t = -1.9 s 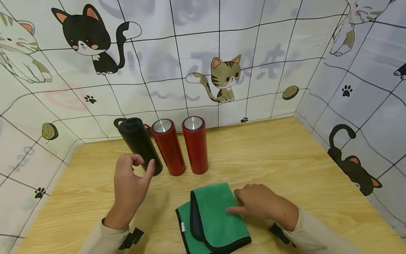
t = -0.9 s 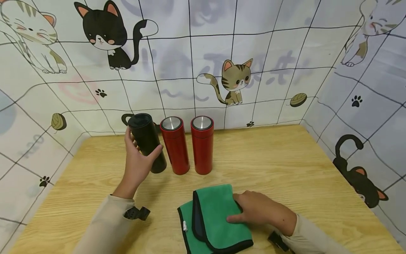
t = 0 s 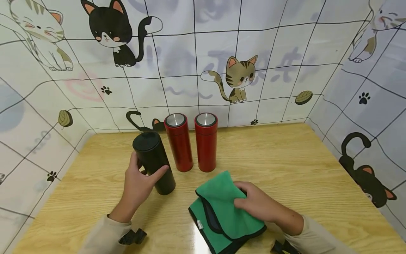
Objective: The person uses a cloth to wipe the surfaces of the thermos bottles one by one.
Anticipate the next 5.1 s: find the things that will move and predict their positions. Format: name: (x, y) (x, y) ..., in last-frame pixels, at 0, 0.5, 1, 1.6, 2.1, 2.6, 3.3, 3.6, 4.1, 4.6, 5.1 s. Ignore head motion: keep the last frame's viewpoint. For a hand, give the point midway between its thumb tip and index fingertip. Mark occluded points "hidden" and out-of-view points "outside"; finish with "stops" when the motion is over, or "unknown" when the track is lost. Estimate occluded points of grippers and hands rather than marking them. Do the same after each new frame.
black thermos bottle: (155, 163) (177, 179) (205, 190) (208, 193) (208, 192) (207, 192) (207, 192) (207, 193) (208, 193) (209, 193) (210, 196)
green cloth with black trim: (226, 211) (234, 186) (237, 186) (236, 194) (238, 191) (237, 191) (238, 192) (235, 198) (236, 196) (239, 196) (241, 192)
left hand: (160, 157) (187, 172) (216, 186) (219, 190) (219, 188) (217, 186) (218, 187) (218, 187) (219, 188) (221, 192) (219, 194)
right hand: (232, 199) (241, 177) (237, 186) (232, 192) (233, 190) (231, 188) (235, 191) (230, 193) (233, 192) (234, 190) (237, 188)

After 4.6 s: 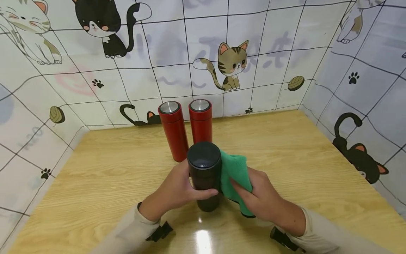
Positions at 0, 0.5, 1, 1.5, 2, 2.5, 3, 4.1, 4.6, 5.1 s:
left hand: (218, 177) (216, 177) (209, 178) (211, 175) (204, 169) (208, 167) (205, 170) (210, 172) (205, 172) (206, 170)
right hand: (231, 173) (233, 171) (229, 172) (225, 176) (222, 175) (225, 175) (226, 174) stops

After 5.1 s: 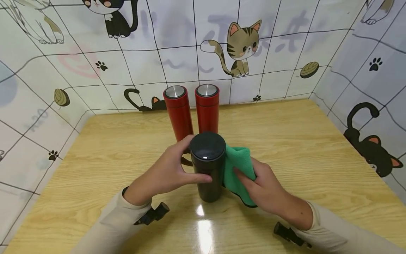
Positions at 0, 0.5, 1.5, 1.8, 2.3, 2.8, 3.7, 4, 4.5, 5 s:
black thermos bottle: (209, 167) (212, 166) (211, 170) (213, 171) (202, 160) (188, 163) (191, 168) (198, 172) (194, 165) (169, 159)
green cloth with black trim: (238, 173) (240, 170) (242, 170) (243, 166) (243, 162) (233, 158) (235, 159) (245, 166) (232, 176) (227, 176)
left hand: (212, 160) (212, 160) (224, 164) (225, 162) (214, 154) (211, 154) (214, 162) (220, 167) (207, 154) (175, 147)
right hand: (234, 162) (235, 160) (238, 161) (240, 158) (247, 157) (238, 166) (238, 165) (245, 164) (232, 166) (231, 162)

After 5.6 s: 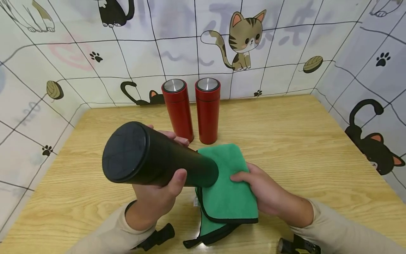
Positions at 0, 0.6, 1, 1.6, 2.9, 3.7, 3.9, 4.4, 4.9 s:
black thermos bottle: (165, 162) (143, 120) (146, 115) stops
red thermos bottle with silver top: (179, 111) (179, 111) (179, 111) (179, 111) (179, 115) (201, 157) (213, 165) (218, 167) (216, 167)
green cloth with black trim: (226, 188) (224, 189) (225, 187) (228, 182) (231, 173) (242, 155) (246, 154) (243, 165) (245, 164)
left hand: (172, 148) (150, 106) (152, 101) (147, 101) (181, 104) (208, 147) (224, 156) (228, 160) (228, 160)
right hand: (228, 173) (227, 173) (229, 170) (232, 166) (235, 159) (250, 145) (249, 150) (236, 160) (240, 162)

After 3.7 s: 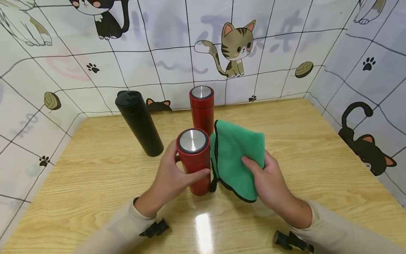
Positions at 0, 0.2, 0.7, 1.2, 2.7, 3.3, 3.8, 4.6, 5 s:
red thermos bottle with silver top: (196, 162) (208, 170) (212, 172) (211, 172) (211, 172) (210, 170) (207, 167) (212, 169) (212, 171)
green cloth with black trim: (237, 159) (240, 158) (237, 169) (239, 168) (241, 168) (243, 167) stops
left hand: (203, 152) (218, 161) (223, 165) (222, 165) (221, 165) (220, 162) (216, 156) (216, 162) (219, 160)
right hand: (243, 150) (242, 155) (230, 164) (234, 166) (241, 162) stops

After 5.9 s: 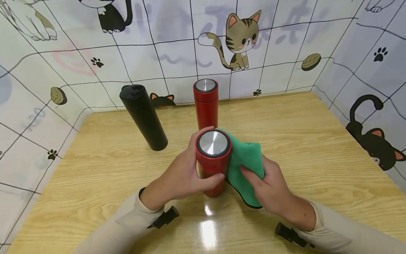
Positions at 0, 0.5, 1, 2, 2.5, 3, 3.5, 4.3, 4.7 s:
red thermos bottle with silver top: (214, 164) (217, 165) (213, 168) (200, 179) (199, 180) (211, 175) (206, 164) (181, 165) (178, 162)
green cloth with black trim: (244, 167) (246, 163) (243, 167) (231, 162) (230, 164) (233, 165) (245, 169) (229, 176) (230, 175)
left hand: (222, 152) (224, 157) (223, 157) (223, 167) (221, 173) (221, 169) (218, 157) (191, 148) (190, 154)
right hand: (241, 159) (240, 159) (239, 163) (240, 167) (240, 173) (242, 179) (249, 165) (233, 164) (233, 158)

